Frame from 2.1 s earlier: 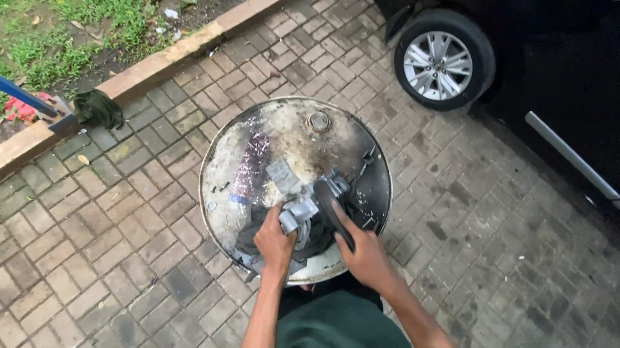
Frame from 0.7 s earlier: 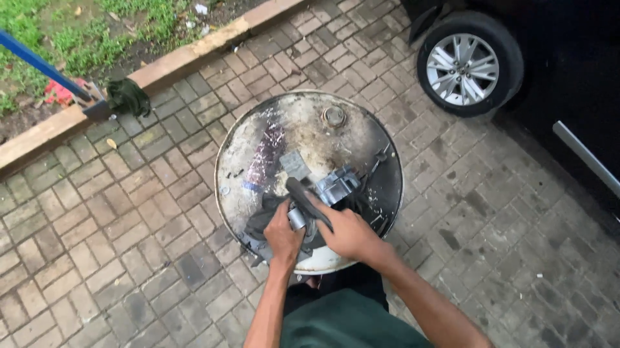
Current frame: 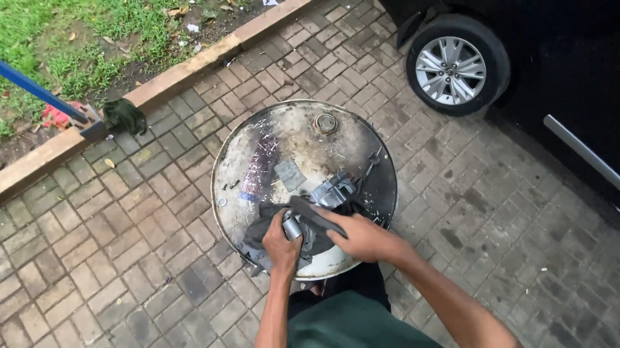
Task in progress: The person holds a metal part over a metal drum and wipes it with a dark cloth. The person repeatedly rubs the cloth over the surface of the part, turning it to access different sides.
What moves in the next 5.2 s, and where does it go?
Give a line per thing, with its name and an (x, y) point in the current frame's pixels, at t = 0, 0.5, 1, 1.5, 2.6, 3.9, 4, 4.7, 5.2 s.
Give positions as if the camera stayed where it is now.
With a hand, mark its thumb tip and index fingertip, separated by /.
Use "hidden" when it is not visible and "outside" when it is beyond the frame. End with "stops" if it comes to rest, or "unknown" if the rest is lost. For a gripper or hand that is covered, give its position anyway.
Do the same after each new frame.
silver cast metal part: (319, 205) (322, 208) (321, 206) (322, 207) (297, 213) (286, 213) (287, 211) (304, 192) (325, 195)
black hand brush: (317, 217) (313, 218) (302, 209) (294, 206) (343, 179) (315, 187) (308, 193) (280, 203) (311, 185)
left hand: (295, 225)/(288, 208) (301, 224)/(290, 210) (301, 223)/(290, 209) (299, 222)/(291, 212) (276, 223)/(271, 209) (262, 212)/(265, 202) (263, 215)/(264, 203) (283, 210)/(273, 202) (298, 214)/(291, 194)
right hand: (322, 230)/(309, 211) (321, 233)/(310, 213) (312, 232)/(299, 210) (302, 228)/(294, 206) (336, 200)/(347, 179) (323, 207)/(328, 189) (314, 213)/(323, 193) (294, 225)/(284, 196) (322, 207)/(314, 178)

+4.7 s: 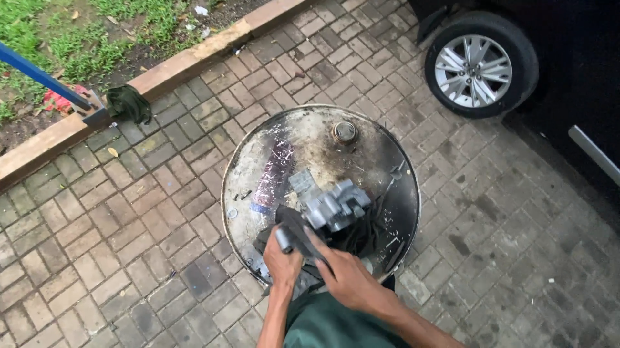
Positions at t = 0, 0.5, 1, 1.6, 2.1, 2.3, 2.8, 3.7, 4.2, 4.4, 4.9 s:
silver cast metal part: (323, 214) (344, 217) (347, 210) (346, 214) (346, 210) (346, 211) (345, 210) (344, 208) (338, 202) (337, 207) (342, 213)
black hand brush: (301, 234) (336, 217) (351, 236) (334, 202) (335, 203) (347, 224) (341, 215) (343, 219) (378, 228) (393, 205) (342, 240)
left hand: (301, 234)/(289, 223) (315, 236)/(309, 215) (311, 236)/(310, 212) (312, 243)/(310, 214) (315, 241)/(312, 213) (313, 241)/(311, 211) (312, 239)/(312, 212) (312, 237)/(309, 209) (307, 223)/(306, 200) (306, 224)/(303, 208) (305, 243)/(306, 215)
right hand: (316, 261)/(305, 226) (347, 243)/(339, 208) (363, 263)/(359, 227) (340, 225)/(336, 193) (342, 229)/(336, 194) (354, 258)/(353, 215) (345, 244)/(342, 204) (344, 244)/(346, 203) (400, 247)/(389, 220) (405, 232)/(402, 201) (358, 271)/(350, 237)

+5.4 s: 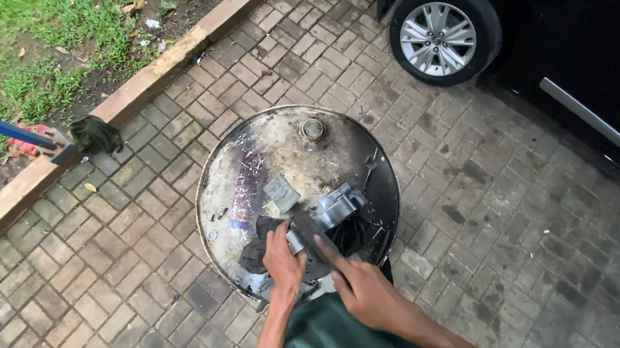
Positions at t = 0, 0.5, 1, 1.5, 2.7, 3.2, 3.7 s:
black hand brush: (317, 240) (300, 223) (286, 210) (298, 209) (315, 232) (315, 230) (307, 214)
left hand: (292, 248)/(288, 222) (302, 241)/(289, 228) (295, 248)/(290, 236) (303, 245)/(289, 220) (294, 249)/(287, 220) (299, 243)/(291, 221) (308, 248)/(296, 223)
right hand: (332, 274)/(318, 234) (314, 255)/(297, 218) (298, 246)/(282, 213) (308, 239)/(292, 211) (331, 259)/(318, 223) (328, 263)/(318, 222) (324, 246)/(311, 212)

